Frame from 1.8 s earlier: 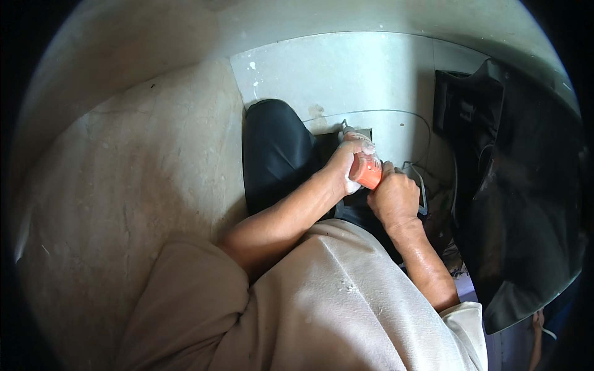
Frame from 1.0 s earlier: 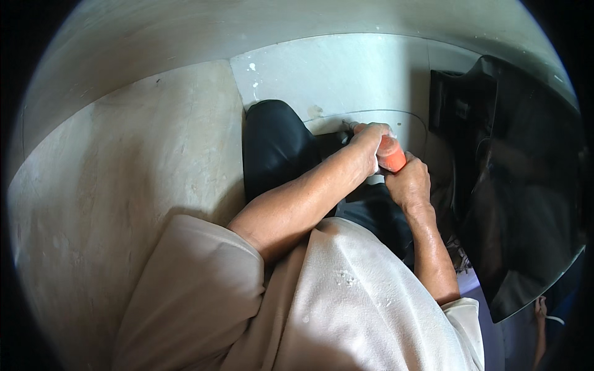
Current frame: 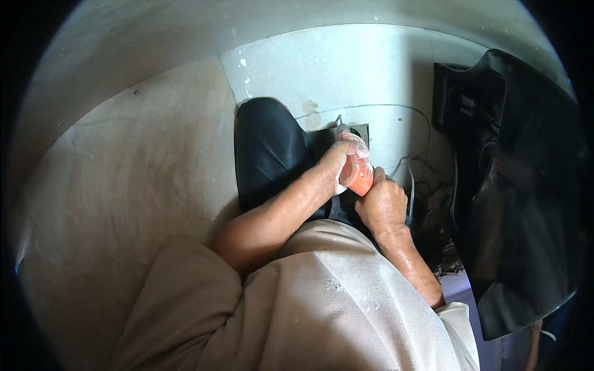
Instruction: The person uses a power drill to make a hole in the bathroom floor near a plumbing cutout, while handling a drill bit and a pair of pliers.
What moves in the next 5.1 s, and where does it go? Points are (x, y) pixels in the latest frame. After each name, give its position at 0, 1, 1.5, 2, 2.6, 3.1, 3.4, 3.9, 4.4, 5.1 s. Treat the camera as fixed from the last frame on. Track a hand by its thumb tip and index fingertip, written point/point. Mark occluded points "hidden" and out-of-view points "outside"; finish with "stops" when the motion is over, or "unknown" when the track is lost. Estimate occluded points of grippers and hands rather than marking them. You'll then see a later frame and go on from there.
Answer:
orange power drill: (357, 169) (358, 162) (363, 168) (361, 161) (376, 153) (381, 154) (380, 162) (361, 152) (350, 159) (358, 158)
left hand: (361, 148)/(362, 143) (363, 142)/(360, 141) (372, 149)/(368, 146) (366, 142)/(363, 140) (379, 133)/(376, 133) (388, 137)/(384, 139) (388, 144)/(383, 142) (368, 132)/(367, 135) (356, 137)/(360, 138) (362, 139)/(362, 139)
right hand: (367, 195)/(375, 181) (372, 188)/(379, 171) (370, 193)/(379, 181) (373, 187)/(382, 173) (381, 176)/(389, 164) (382, 176)/(385, 166) (376, 183)/(380, 172) (371, 178)/(380, 163) (368, 184)/(375, 170) (371, 184)/(380, 171)

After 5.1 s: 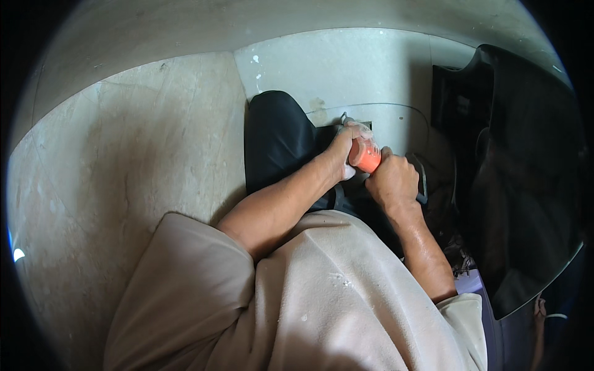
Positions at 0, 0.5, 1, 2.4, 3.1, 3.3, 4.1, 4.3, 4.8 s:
orange power drill: (364, 151) (375, 151) (366, 146) (379, 151) (368, 154) (367, 146) (363, 145) (365, 147) (363, 142)
left hand: (368, 133)/(368, 134) (380, 133)/(377, 136) (371, 129)/(369, 130) (385, 133)/(381, 135) (370, 132)/(369, 134) (370, 127)/(366, 130) (368, 127)/(366, 129) (367, 126)/(367, 130) (365, 119)/(367, 124)
right hand: (377, 175)/(385, 163) (380, 173)/(389, 162) (377, 170)/(385, 156) (383, 171)/(388, 163) (377, 175)/(386, 161) (379, 169)/(386, 156) (378, 167)/(383, 156) (379, 167)/(384, 157) (378, 162)/(381, 151)

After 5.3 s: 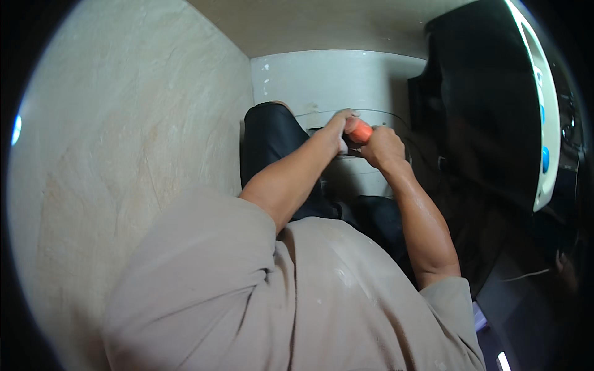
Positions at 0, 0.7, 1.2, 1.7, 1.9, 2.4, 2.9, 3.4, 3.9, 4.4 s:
orange power drill: (359, 131) (378, 149) (382, 167) (394, 206) stops
left hand: (357, 112)/(361, 122) (377, 159)/(368, 160) (386, 193)/(383, 184) (389, 199)/(382, 193) (389, 189)/(383, 178) (384, 177)/(388, 180) (386, 181)/(388, 183) (386, 180)/(389, 177) stops
right hand: (369, 148)/(372, 140) (377, 165)/(373, 159) (383, 177)/(375, 171) (389, 222)/(381, 211) (386, 223)/(379, 211) (381, 226)/(373, 210) stops

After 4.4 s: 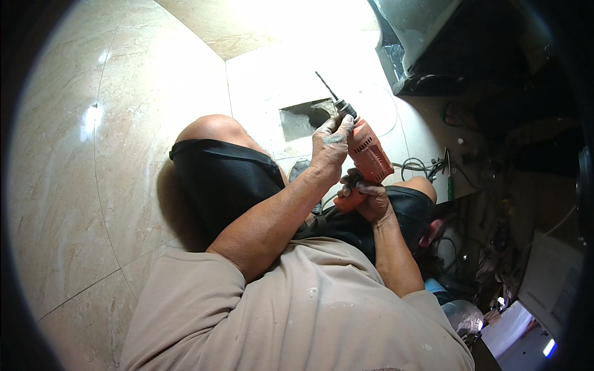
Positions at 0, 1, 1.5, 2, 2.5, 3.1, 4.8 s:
orange power drill: (368, 153) (364, 153) (364, 153) (363, 153) (360, 153) (360, 153) (350, 197)
left hand: (347, 117)/(353, 115) (340, 117)/(349, 117) (300, 84)/(306, 87) (320, 100)/(321, 99) (316, 99)/(314, 98) (317, 100)/(315, 98) (366, 161)/(365, 174)
right hand: (360, 186)/(349, 171) (356, 185)/(347, 169) (362, 188)/(350, 172) (362, 186)/(350, 171) (361, 187)/(348, 173) (362, 187)/(348, 173) (460, 157)/(460, 155)

